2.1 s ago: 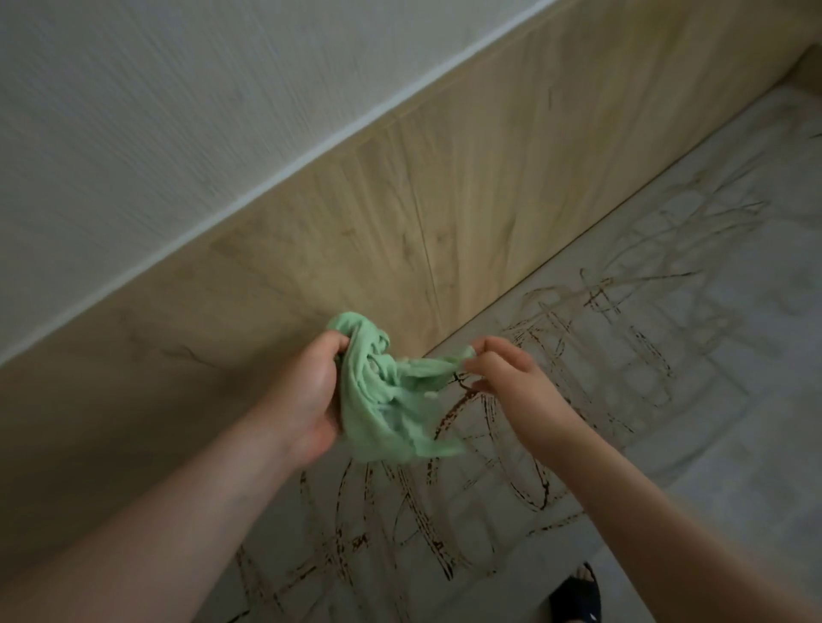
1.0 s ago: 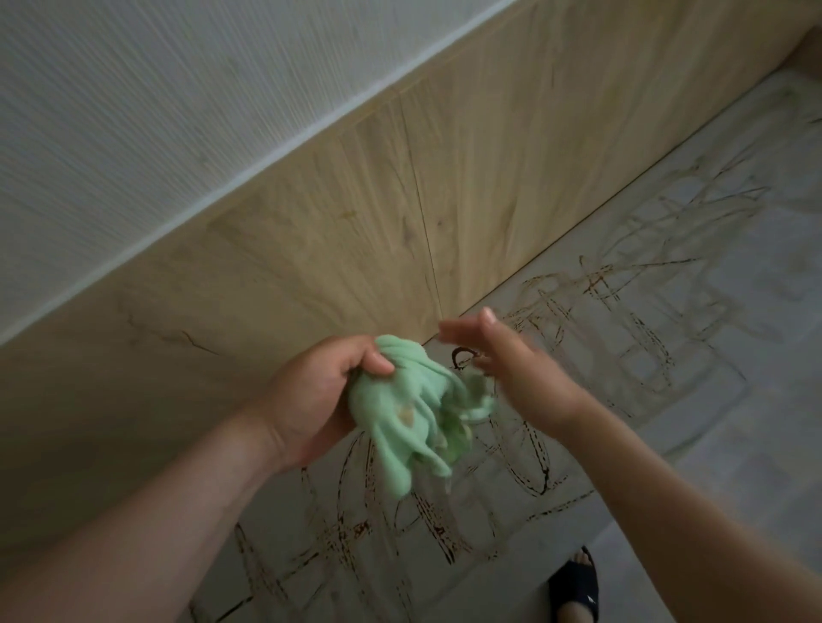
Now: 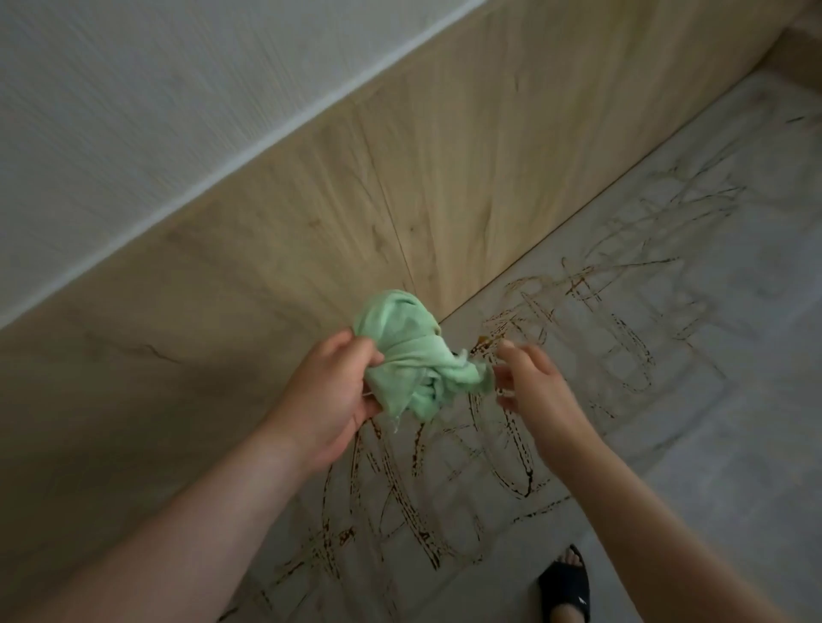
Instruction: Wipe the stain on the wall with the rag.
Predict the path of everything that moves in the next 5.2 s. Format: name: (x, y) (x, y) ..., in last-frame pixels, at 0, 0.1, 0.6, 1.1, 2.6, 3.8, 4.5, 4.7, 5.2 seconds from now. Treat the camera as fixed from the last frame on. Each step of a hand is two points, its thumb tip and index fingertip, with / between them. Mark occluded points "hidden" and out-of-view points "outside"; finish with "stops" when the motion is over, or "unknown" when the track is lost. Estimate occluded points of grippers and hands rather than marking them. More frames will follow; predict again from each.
light green rag: (411, 360) (413, 358) (413, 309) (315, 255) (372, 369) (453, 261) (625, 70) (594, 155) (645, 32)
left hand: (376, 356)/(395, 353) (380, 366)/(405, 352) (316, 254)/(319, 246) (312, 157)/(320, 63) (323, 193)/(363, 111) (318, 191)/(357, 106) (549, 52)/outside (566, 33)/outside (559, 39)/outside
right hand: (504, 340)/(490, 352) (490, 341)/(451, 353) (449, 278)/(419, 277) (270, 284)/(298, 233) (370, 353)/(367, 363) (465, 238)/(473, 251) (616, 55)/(621, 71) (594, 134)/(594, 152) (624, 42)/(639, 44)

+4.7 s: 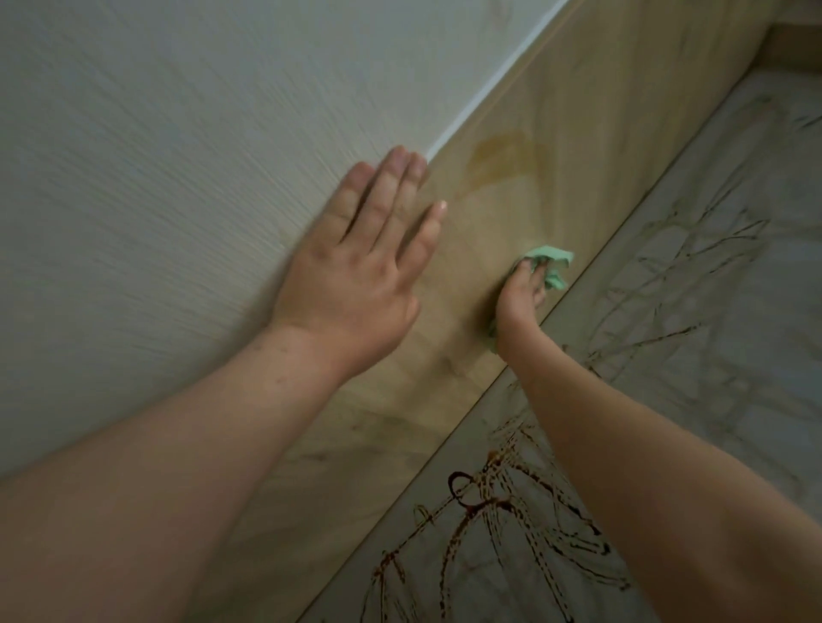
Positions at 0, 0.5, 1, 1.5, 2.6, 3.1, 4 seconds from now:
light green rag: (542, 272) (541, 178) (584, 106) (569, 204) (515, 333) (510, 215) (639, 112)
left hand: (420, 267)/(440, 177) (420, 267)/(427, 167) (421, 258)/(424, 151) (429, 255)/(427, 148) (420, 261)/(421, 166) (419, 261)/(421, 162) outside
right hand: (532, 259)/(545, 263) (518, 199)/(542, 183) (558, 117)/(583, 106) (554, 210)/(571, 207) (528, 295)/(501, 305) (488, 222)/(511, 199) (613, 113)/(616, 118)

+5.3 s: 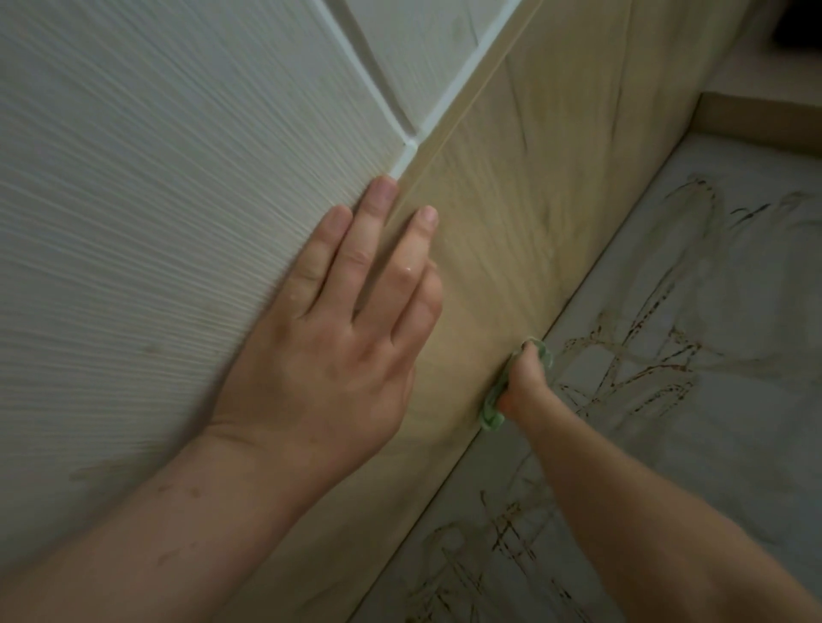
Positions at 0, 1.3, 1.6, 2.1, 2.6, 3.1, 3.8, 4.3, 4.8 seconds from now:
light green rag: (511, 382) (639, 7) (589, 221) (636, 171) (686, 93) outside (788, 79) outside (799, 121)
left hand: (405, 321)/(416, 244) (424, 346)/(421, 272) (626, 89)/(632, 11) outside outside outside (779, 6)/(792, 28) (751, 55)/(737, 121) outside
right hand: (524, 338)/(499, 353) (604, 43)/(638, 2) (583, 211)/(587, 218) (632, 175)/(639, 171) (680, 86)/(674, 103) outside outside/(751, 76) outside/(807, 64) (805, 98)/(719, 153)

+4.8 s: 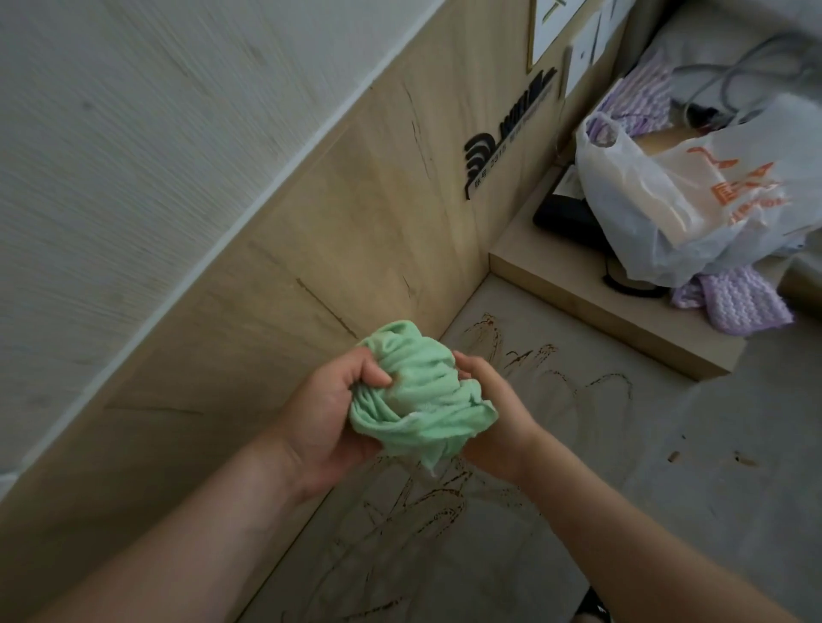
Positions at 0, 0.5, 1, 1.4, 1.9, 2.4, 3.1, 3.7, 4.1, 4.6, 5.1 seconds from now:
light green rag: (419, 394) (441, 358) (416, 164) (440, 324) (386, 160) (425, 169) (390, 250) (403, 321) (376, 401) (268, 356) (142, 459)
left hand: (391, 384)/(438, 365) (391, 315)/(374, 313) (288, 292)/(288, 189) (287, 301)/(288, 206) (282, 306)/(280, 246) (211, 359)/(196, 255) (214, 374)/(192, 263) (213, 375)/(198, 269) (214, 379)/(203, 275) (190, 390)/(191, 290) outside
right hand: (450, 356)/(410, 375) (489, 320)/(427, 315) (408, 176)/(450, 143) (452, 312)/(449, 319) (369, 175)/(419, 140) (416, 181)/(458, 166) (379, 256)/(414, 233) (398, 325)/(424, 313) (392, 380)/(371, 386) (211, 397)/(255, 346) (119, 483)/(169, 428)

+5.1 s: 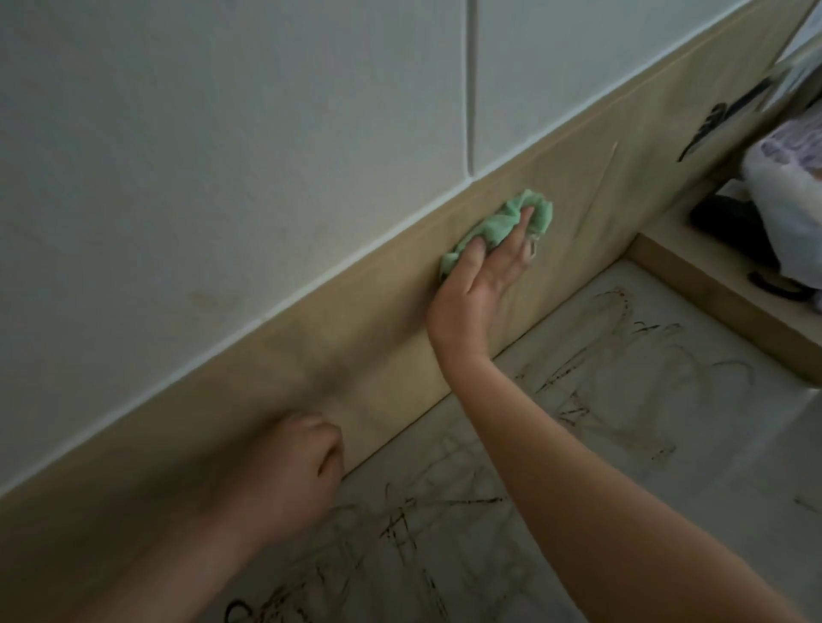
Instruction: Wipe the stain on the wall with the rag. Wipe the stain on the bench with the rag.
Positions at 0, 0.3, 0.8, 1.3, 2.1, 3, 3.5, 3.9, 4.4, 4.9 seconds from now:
light green rag: (498, 230) (488, 305) (402, 408) (316, 354) outside outside outside outside outside outside
left hand: (336, 449)/(328, 472) (313, 481)/(324, 490) (280, 576)/(291, 574) (231, 528)/(238, 519) outside outside outside outside outside outside
right hand: (478, 243)/(527, 212) (499, 285)/(515, 290) (413, 390)/(391, 385) (301, 393)/(314, 336) outside outside outside outside outside outside

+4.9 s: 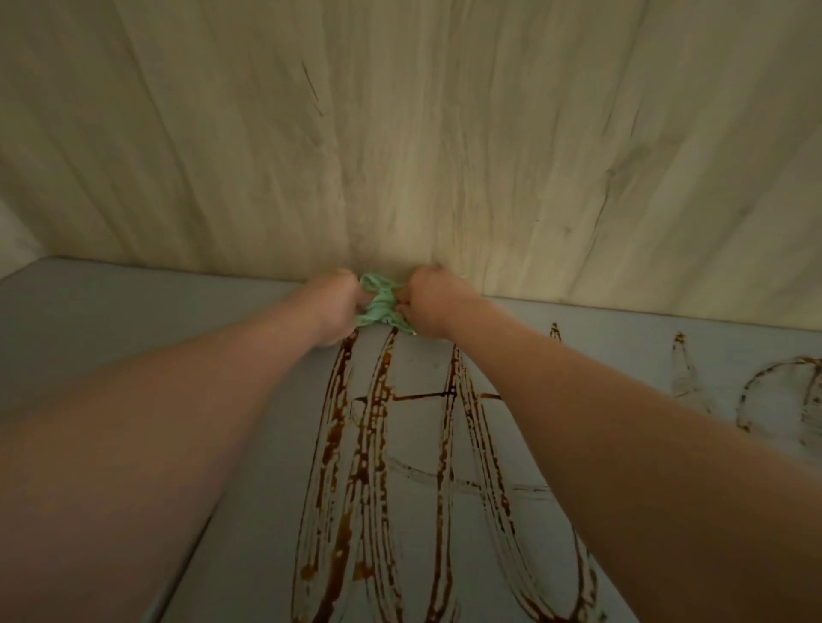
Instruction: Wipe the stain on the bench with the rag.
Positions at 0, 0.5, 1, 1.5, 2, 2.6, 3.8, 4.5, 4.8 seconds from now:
light green rag: (381, 303) (365, 373) (326, 571) outside (467, 532) (441, 312) (527, 590) (438, 470) (513, 341)
left hand: (361, 314)/(362, 315) (333, 373)/(329, 384) (308, 585)/(249, 617) outside (350, 492)/(355, 478) (351, 417)/(338, 408) (354, 438)/(341, 406) (345, 427)/(340, 393) (356, 442)/(342, 403)
right hand: (405, 299)/(416, 302) (385, 367)/(379, 370) (362, 534)/(340, 538) (509, 548)/(452, 576) outside/(424, 505) (411, 352)/(419, 306) outside/(524, 574) (447, 497)/(424, 428) (489, 350)/(494, 314)

